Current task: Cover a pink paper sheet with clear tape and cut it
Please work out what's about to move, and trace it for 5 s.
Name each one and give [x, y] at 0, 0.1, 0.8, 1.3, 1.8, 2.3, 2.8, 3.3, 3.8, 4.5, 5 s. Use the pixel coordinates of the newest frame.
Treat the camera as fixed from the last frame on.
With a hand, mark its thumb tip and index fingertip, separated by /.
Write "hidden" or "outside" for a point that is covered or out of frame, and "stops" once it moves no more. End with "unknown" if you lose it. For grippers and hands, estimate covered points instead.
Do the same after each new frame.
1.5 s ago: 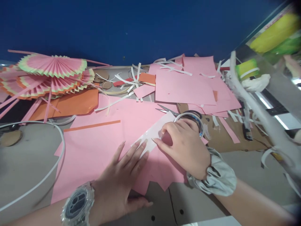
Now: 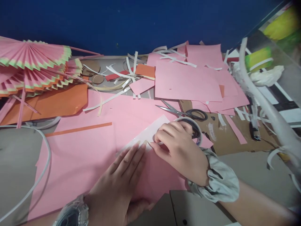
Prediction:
pink paper sheet with taped edge: [150, 159] [151, 159] [148, 163] [146, 167] [145, 166] [145, 167] [144, 172] [140, 177] [140, 175] [138, 178] [136, 184]
left hand: [151, 201]/[148, 155] [151, 199]/[147, 155] [149, 197]/[148, 153] [154, 206]/[148, 152] [151, 206]/[150, 154] [154, 207]/[146, 152] [152, 197]/[144, 153] [150, 199]/[146, 157] [150, 199]/[153, 156] [150, 201]/[147, 155] [153, 202]/[150, 156]
right hand: [154, 141]/[160, 145] [154, 141]/[160, 145] [164, 133]/[161, 118] [153, 143]/[159, 144] [153, 141]/[158, 145] [153, 140]/[158, 144] [155, 144]/[156, 140] [156, 143]/[162, 145] [156, 141]/[161, 144] [155, 142]/[161, 144] [162, 138]/[159, 141]

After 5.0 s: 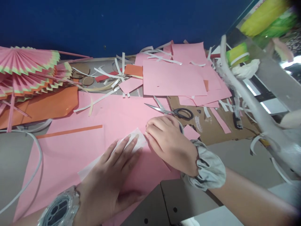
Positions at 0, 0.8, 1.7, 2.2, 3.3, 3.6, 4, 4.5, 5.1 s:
roll of tape: [174, 130] [173, 131] [174, 132] [174, 131] [177, 129] [177, 130] [170, 130] [163, 130] [155, 131]
left hand: [144, 194]/[141, 150] [142, 193]/[141, 150] [144, 195]/[139, 149] [142, 199]/[141, 148] [137, 171]/[143, 144] [122, 196]/[128, 162] [149, 156]/[138, 130] [149, 155]/[138, 149] [138, 157]/[132, 155]
right hand: [150, 132]/[148, 136] [148, 135]/[151, 139] [147, 136]/[148, 137] [147, 136]/[147, 137] [148, 135]/[148, 137] [148, 135]/[149, 136] [156, 136]/[153, 144] [158, 136]/[154, 145] [175, 116]/[177, 111]

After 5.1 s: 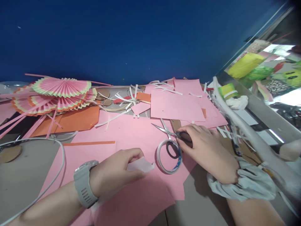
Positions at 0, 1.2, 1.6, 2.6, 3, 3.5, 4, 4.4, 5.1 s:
pink paper sheet with taped edge: [132, 191] [128, 196] [127, 194] [130, 193] [132, 195] [136, 196] stops
black-handled scissors: [173, 136] [199, 102] [190, 171] [189, 185] [174, 179] [166, 176] [165, 175] [164, 175] [162, 172]
left hand: [145, 172]/[140, 170] [145, 168]/[133, 171] [146, 165]/[131, 168] [146, 161]/[132, 165] [145, 161]/[133, 166] [146, 165]/[134, 169] stops
right hand: [178, 139]/[179, 134] [203, 119]/[202, 107] [201, 168]/[180, 163] [204, 199]/[199, 206] [181, 188]/[178, 193] [169, 188]/[154, 179] [165, 185]/[149, 165] [166, 184]/[148, 165] [163, 182]/[162, 188]

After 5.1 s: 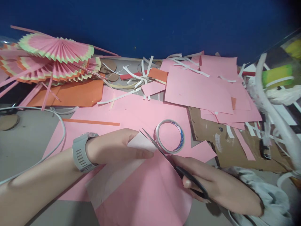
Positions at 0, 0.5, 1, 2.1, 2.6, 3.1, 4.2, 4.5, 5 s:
pink paper sheet with taped edge: [141, 185] [141, 185] [140, 186] [132, 195] [109, 175] [107, 175] [108, 174] [108, 174] [110, 178]
roll of tape: [169, 136] [169, 136] [169, 136] [169, 136] [169, 136] [169, 136] [175, 132] stops
black-handled scissors: [173, 164] [173, 164] [172, 164] hidden [184, 133] [199, 122] [201, 116] stops
left hand: [155, 154]/[138, 156] [155, 154]/[138, 156] [153, 155]/[140, 154] [159, 179]/[146, 166] [120, 138]/[123, 128] [147, 132]/[141, 138] [131, 112]/[126, 126] [123, 100]/[124, 112] [120, 97]/[120, 112]
right hand: [175, 177]/[171, 181] [177, 173]/[163, 166] [175, 173]/[167, 172] unknown

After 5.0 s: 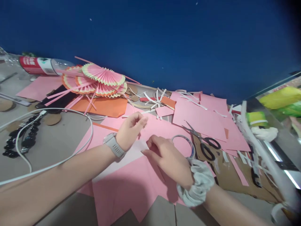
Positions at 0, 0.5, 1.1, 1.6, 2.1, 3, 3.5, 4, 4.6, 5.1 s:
pink paper sheet with taped edge: [129, 179] [141, 175] [159, 174] [162, 171] [162, 171] [162, 171] [162, 171] [167, 172] [175, 166] [176, 165]
roll of tape: [182, 148] [181, 147] [194, 140] [186, 149] [196, 146] [202, 151] [206, 154] [207, 154] [202, 151] [200, 151]
left hand: [148, 116]/[144, 126] [146, 119]/[144, 126] [173, 197]/[182, 186] [180, 173]/[167, 177] [165, 149]/[158, 159] [161, 152]/[154, 160] [162, 147]/[152, 156] [130, 212]/[150, 171] [153, 217]/[161, 172] [152, 212]/[160, 170]
right hand: [145, 147]/[151, 150] [175, 155]/[180, 151] [193, 153]/[192, 154] [183, 167]/[179, 169] [196, 158]/[194, 158] [191, 162]/[196, 155] [171, 157]/[171, 164] [171, 163]/[171, 170] [164, 162]/[165, 166] [164, 162]/[164, 166]

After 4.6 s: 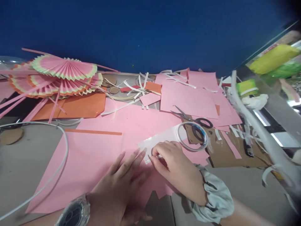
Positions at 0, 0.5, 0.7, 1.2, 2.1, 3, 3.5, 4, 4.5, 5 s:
pink paper sheet with taped edge: [167, 157] [168, 156] [168, 156] [167, 155] [167, 155] [166, 159] [165, 160] [164, 159] [158, 168] [158, 168]
roll of tape: [192, 136] [191, 136] [191, 136] [190, 136] [191, 136] [192, 138] [191, 138] [191, 137] [184, 140] [184, 140]
left hand: [149, 217]/[153, 167] [147, 212]/[152, 165] [148, 210]/[149, 165] [147, 209]/[148, 165] [147, 210]/[146, 164] [146, 204]/[146, 165] [148, 209]/[149, 162] [148, 207]/[149, 162] [147, 208]/[148, 167] [150, 208]/[151, 163]
right hand: [155, 155]/[156, 160] [155, 155]/[156, 160] [155, 156]/[156, 160] [154, 155]/[155, 160] [154, 155]/[155, 161] [161, 153]/[166, 157] [161, 153]/[165, 159] [163, 151]/[166, 149] [161, 155]/[162, 160] [163, 153]/[165, 159]

